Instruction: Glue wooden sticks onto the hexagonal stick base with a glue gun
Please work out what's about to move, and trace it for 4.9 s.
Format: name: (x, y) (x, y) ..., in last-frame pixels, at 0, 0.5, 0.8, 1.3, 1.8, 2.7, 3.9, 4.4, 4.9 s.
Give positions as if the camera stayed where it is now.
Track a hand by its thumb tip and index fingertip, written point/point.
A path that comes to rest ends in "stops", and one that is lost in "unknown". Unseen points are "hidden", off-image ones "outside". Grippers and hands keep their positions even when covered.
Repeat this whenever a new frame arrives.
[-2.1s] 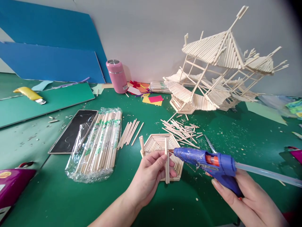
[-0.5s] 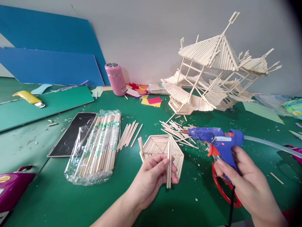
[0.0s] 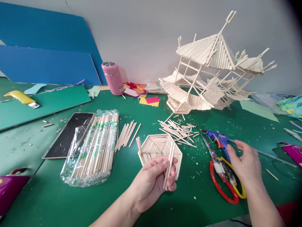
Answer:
small bundle of glued wooden sticks: (168, 167) (170, 170) (169, 169) (169, 166) (171, 165) (164, 158) (166, 163) (167, 153) (172, 150)
left hand: (170, 160)/(177, 162) (171, 163)/(179, 170) (175, 163)/(177, 168) (175, 162)/(178, 170) (176, 164)/(180, 173) (168, 158)/(172, 161) (172, 161)/(174, 165) (174, 155)/(175, 167) (176, 151)/(178, 166)
right hand: (227, 145)/(231, 141) (175, 151)/(176, 159) (173, 149)/(176, 158) (173, 150)/(176, 158) (174, 151)/(178, 160) (176, 142)/(171, 140) (172, 148)/(165, 152) (172, 144)/(163, 152) (176, 142)/(167, 150)

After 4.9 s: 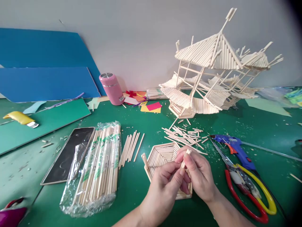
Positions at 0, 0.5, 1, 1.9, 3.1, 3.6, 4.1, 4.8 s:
small bundle of glued wooden sticks: (184, 164) (185, 159) (186, 158) (196, 151) (184, 166) (181, 168) (172, 175) (159, 186)
left hand: (188, 165)/(193, 183) (182, 166)/(192, 175) (186, 170)/(188, 181) (179, 164)/(183, 184) (183, 172)/(190, 171) (184, 172)/(188, 171) unknown
right hand: (187, 155)/(178, 165) (192, 138)/(183, 149) (198, 143)/(188, 151) (193, 131)/(193, 138) (182, 168)/(174, 169) (191, 175)/(176, 153) (203, 156)/(203, 165) (199, 172)/(204, 186)

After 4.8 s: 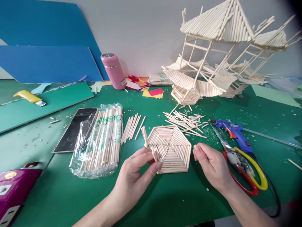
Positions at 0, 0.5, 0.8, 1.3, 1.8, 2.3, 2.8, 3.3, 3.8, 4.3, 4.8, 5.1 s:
small bundle of glued wooden sticks: (156, 156) (161, 160) (161, 161) (163, 163) (163, 164) (167, 168) (168, 167) (170, 164) stops
left hand: (159, 164)/(165, 166) (161, 168)/(167, 168) (162, 167)/(166, 169) (162, 168)/(167, 168) (163, 169)/(169, 166) (156, 171)/(166, 160) (151, 159)/(155, 165) (149, 157)/(153, 160) (148, 157)/(147, 168) (147, 156)/(141, 170) (158, 169)/(160, 167) (163, 170)/(168, 169)
right hand: (195, 148)/(199, 161) (192, 150)/(192, 142) (191, 151)/(189, 143) (188, 152)/(186, 145) (182, 165)/(178, 155) (166, 172)/(159, 165) (167, 171)/(160, 165) (168, 168)/(162, 164) (168, 167)/(163, 163) (165, 169)/(160, 165) stops

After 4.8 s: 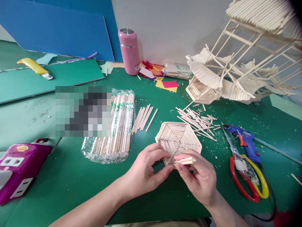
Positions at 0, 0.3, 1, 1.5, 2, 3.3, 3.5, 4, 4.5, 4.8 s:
blue hot glue gun: (244, 135) (244, 135) (244, 135) (243, 135) (271, 141) (218, 166) (210, 170) stops
small bundle of glued wooden sticks: (182, 162) (182, 161) (178, 161) (179, 162) (164, 153) (161, 152) stops
left hand: (171, 165)/(173, 163) (176, 166)/(180, 165) (176, 164)/(183, 165) (176, 164)/(182, 166) (167, 161)/(171, 160) (166, 158)/(173, 156) stops
right hand: (178, 166)/(175, 162) (177, 165)/(175, 161) (256, 144)/(246, 150) (242, 145)/(246, 143) (273, 153)/(263, 154) unknown

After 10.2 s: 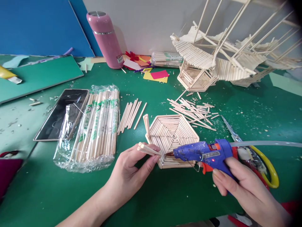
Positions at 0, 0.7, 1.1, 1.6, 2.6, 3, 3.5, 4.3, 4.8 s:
blue hot glue gun: (212, 154) (220, 132) (250, 115) (245, 117) stops
small bundle of glued wooden sticks: (149, 150) (151, 148) (151, 148) (155, 150) (175, 153) (183, 155) (184, 164) (183, 164) (179, 162)
left hand: (157, 157)/(163, 156) (158, 158)/(164, 158) (158, 159)/(165, 159) (160, 161)/(168, 159) (158, 166)/(164, 159) (162, 164)/(165, 161) (161, 165)/(165, 161) (162, 165)/(166, 161) (169, 175)/(176, 157)
right hand: (214, 170)/(217, 180) (223, 145)/(227, 136) (249, 130)/(258, 123) (251, 123)/(257, 113) (169, 160)/(169, 162) (176, 161)/(173, 162) (178, 167)/(173, 164) (176, 167)/(171, 165) (175, 169)/(171, 167)

